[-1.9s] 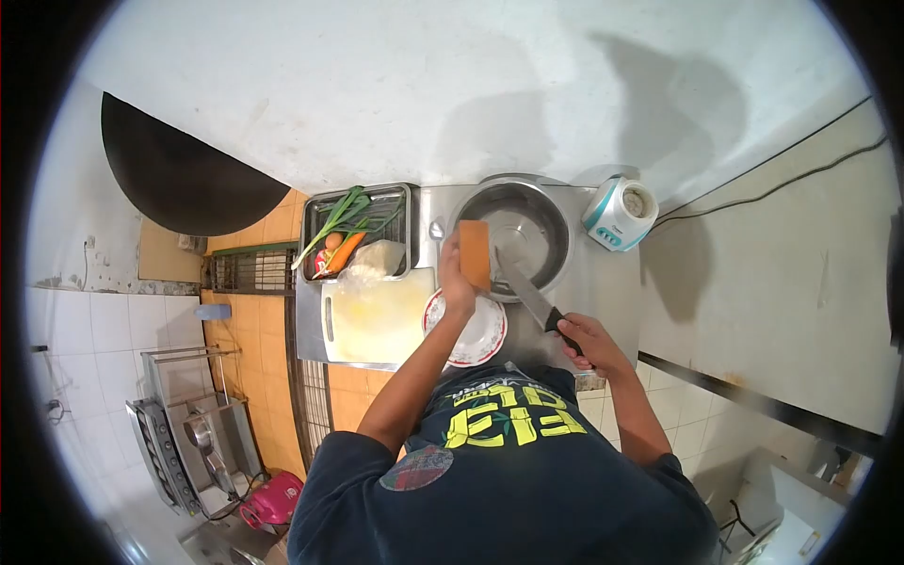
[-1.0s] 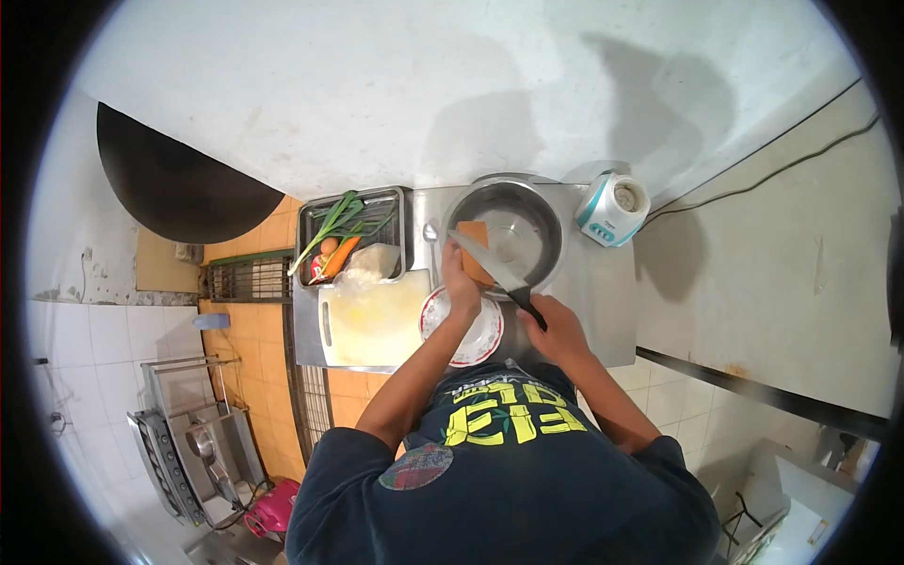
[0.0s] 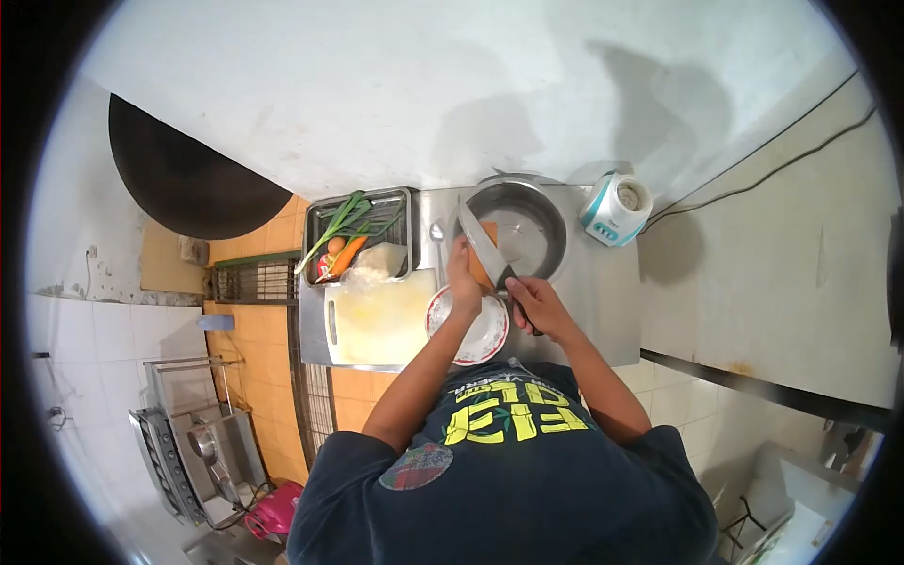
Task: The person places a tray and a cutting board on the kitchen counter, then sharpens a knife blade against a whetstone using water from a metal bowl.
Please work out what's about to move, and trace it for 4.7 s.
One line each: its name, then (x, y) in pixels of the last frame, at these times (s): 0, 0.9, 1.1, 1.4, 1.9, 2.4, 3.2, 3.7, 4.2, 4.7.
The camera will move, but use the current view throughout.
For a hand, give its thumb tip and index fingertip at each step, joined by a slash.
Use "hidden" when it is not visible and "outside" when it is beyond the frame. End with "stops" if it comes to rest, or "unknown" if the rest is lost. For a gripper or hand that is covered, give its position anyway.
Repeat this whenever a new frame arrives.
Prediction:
black-handled kitchen knife: (497, 266) (514, 245) (496, 246) (509, 277) (536, 281) (502, 275) (508, 244) (505, 286) (526, 292) (501, 264)
right hand: (509, 281)/(511, 304) (530, 275)/(547, 268) (511, 275)/(525, 267) (524, 312)/(537, 306) (555, 302)/(551, 319) (515, 285)/(518, 309) (523, 277)/(537, 272) (519, 327)/(529, 313) (542, 315)/(544, 325) (518, 275)/(514, 298)

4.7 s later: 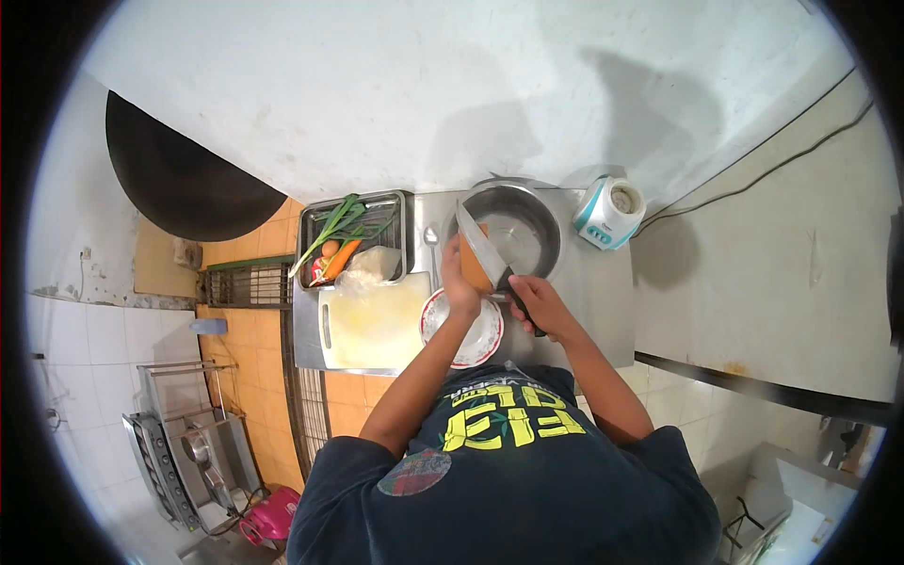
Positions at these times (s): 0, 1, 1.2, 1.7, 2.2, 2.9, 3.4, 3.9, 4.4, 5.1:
orange whetstone: (475, 260) (477, 257) (470, 254) (459, 243) (467, 256) (461, 250) (460, 257) (458, 255) (504, 229) (554, 259)
black-handled kitchen knife: (496, 267) (488, 247) (485, 263) (522, 309) (483, 242) (525, 305) (491, 255) (493, 284) (578, 318) (584, 264)
left hand: (456, 254)/(466, 231) (458, 252)/(467, 234) (452, 249)/(461, 234) (441, 239)/(447, 224) (451, 252)/(458, 233) (444, 246)/(452, 230) (442, 255)/(450, 239) (440, 253)/(446, 238) (490, 225)/(500, 210) (558, 244)/(560, 233)
right hand: (513, 278)/(509, 301) (501, 276)/(512, 272) (501, 296)/(512, 288) (543, 342)/(555, 335) (511, 257)/(500, 274) (558, 314)/(554, 327) (507, 286)/(522, 275) (513, 313)/(512, 291) (590, 358)/(597, 337) (593, 283)/(586, 293)

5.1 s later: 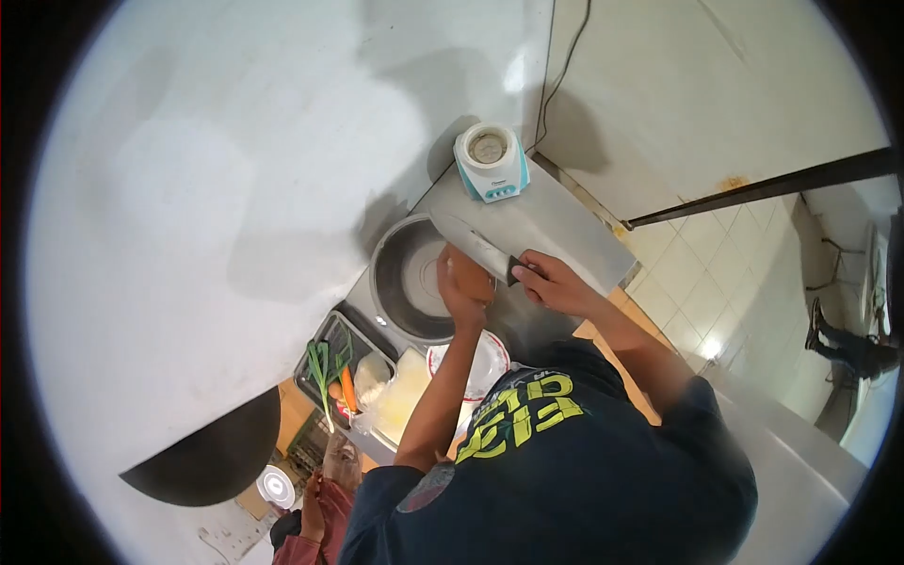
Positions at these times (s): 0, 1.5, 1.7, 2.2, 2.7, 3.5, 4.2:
orange whetstone: (470, 274) (430, 281) (423, 283) (397, 280) (407, 302) (379, 300) (392, 295)
black-handled kitchen knife: (494, 261) (444, 290) (459, 308) (482, 324) (414, 298) (459, 299) (441, 319)
left hand: (460, 262)/(456, 244) (415, 288)/(413, 269) (405, 291)/(403, 273) (377, 289)/(376, 269) (396, 300)/(398, 283) (361, 307)/(364, 288) (380, 306)/(378, 286)
right hand: (516, 272)/(520, 282) (478, 323)/(470, 302) (494, 340)/(486, 318) (510, 352)/(513, 341) (429, 307)/(441, 316) (480, 320)/(479, 296) (486, 349)/(461, 325)

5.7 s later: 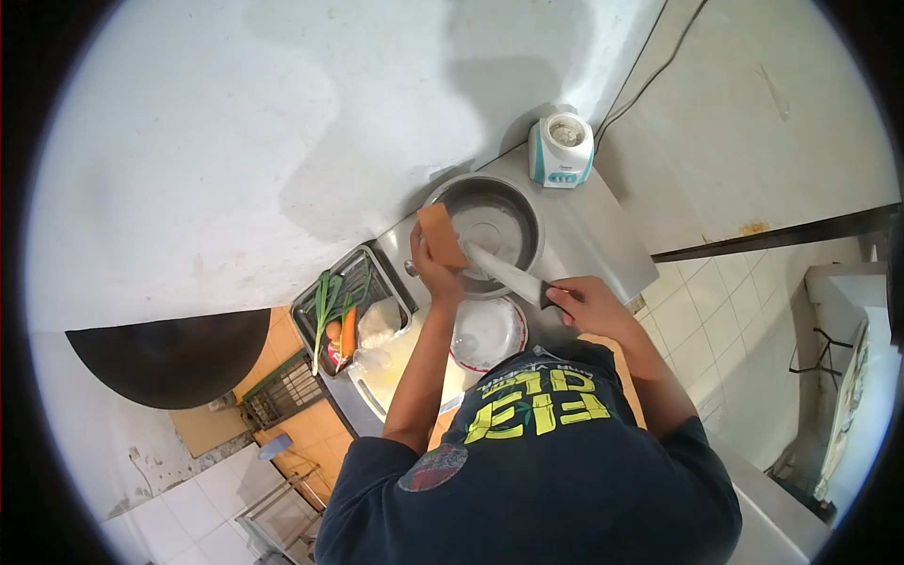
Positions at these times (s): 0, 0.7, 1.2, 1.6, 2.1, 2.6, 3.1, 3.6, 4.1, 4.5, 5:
orange whetstone: (442, 236) (463, 238) (458, 233) (465, 236) (451, 242) (454, 248) (455, 243) (459, 244) (441, 234) (454, 240) (440, 231)
black-handled kitchen knife: (525, 287) (522, 248) (502, 230) (504, 227) (496, 239) (493, 254) (491, 259) (469, 237) (536, 265) (472, 228) (500, 265)
left hand: (423, 237)/(425, 219) (467, 235)/(446, 219) (476, 241)/(457, 220) (484, 247)/(460, 221) (459, 240)/(439, 232) (437, 242)/(434, 228) (436, 241)/(438, 218) (435, 239)/(437, 214) (418, 232)/(416, 209) (430, 231)/(434, 216) (417, 231)/(425, 220)
right hand: (552, 293)/(550, 294) (540, 266)/(543, 256) (516, 246)/(523, 242) (520, 245)/(522, 238) (513, 248)/(517, 246) (512, 254)/(518, 258) (511, 265)/(516, 271) (487, 251)/(494, 255) (557, 281)/(560, 275) (503, 261)/(491, 236) (528, 301)/(517, 278)

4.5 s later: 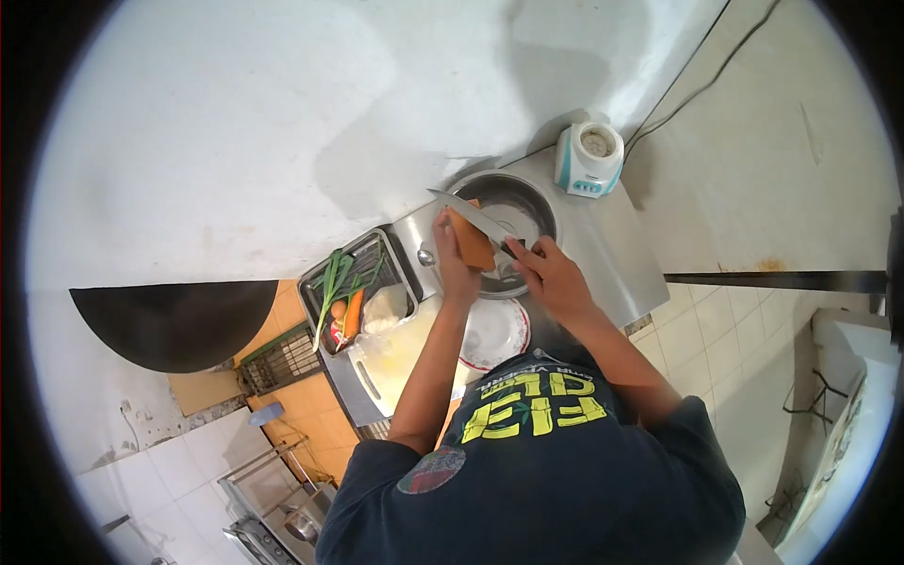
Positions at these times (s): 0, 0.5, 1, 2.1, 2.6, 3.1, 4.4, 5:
black-handled kitchen knife: (490, 229) (513, 270) (524, 260) (497, 231) (514, 269) (527, 256) (501, 232) (511, 273)
left hand: (447, 226)/(453, 211) (434, 224)/(444, 214) (449, 230)/(466, 228) (447, 231)/(464, 216) (438, 230)/(451, 221) (438, 231)/(459, 222) stops
right hand: (517, 267)/(508, 240) (537, 310)/(528, 285) (551, 264)/(549, 280) (519, 264)/(523, 243) (533, 304)/(537, 283) (553, 269)/(554, 285) (527, 272)/(529, 249) (543, 317)/(538, 291)

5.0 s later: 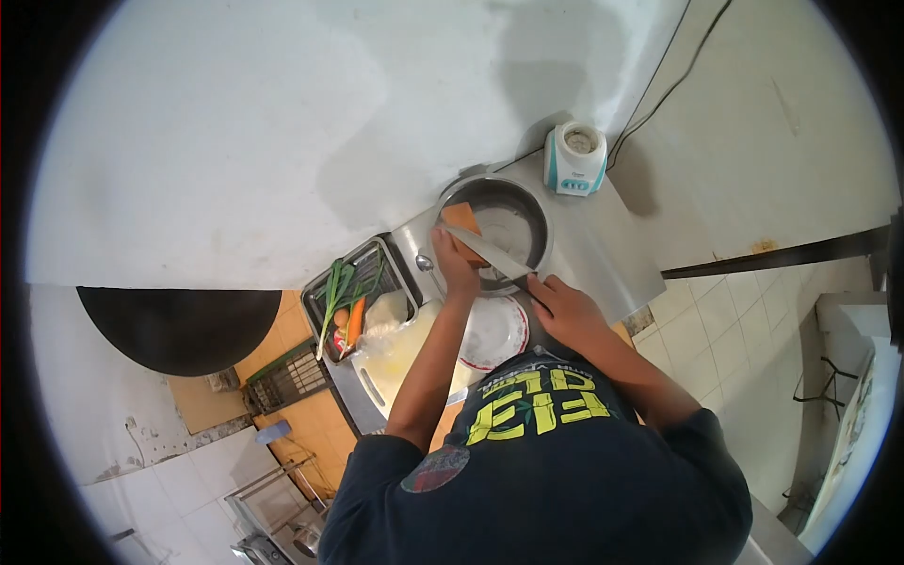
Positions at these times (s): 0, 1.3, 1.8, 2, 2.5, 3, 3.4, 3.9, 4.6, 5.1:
black-handled kitchen knife: (503, 264) (514, 281) (515, 234) (488, 230) (503, 266) (533, 271) (482, 234) (524, 278) (477, 228) (508, 274)
right hand: (537, 304)/(530, 280) (536, 293)/(540, 294) (542, 275)/(536, 245) (518, 271)/(505, 239) (533, 307)/(518, 277) (568, 303)/(560, 281) (496, 243)/(501, 250) (544, 289)/(548, 299) (502, 261)/(508, 244) (535, 313)/(539, 300)

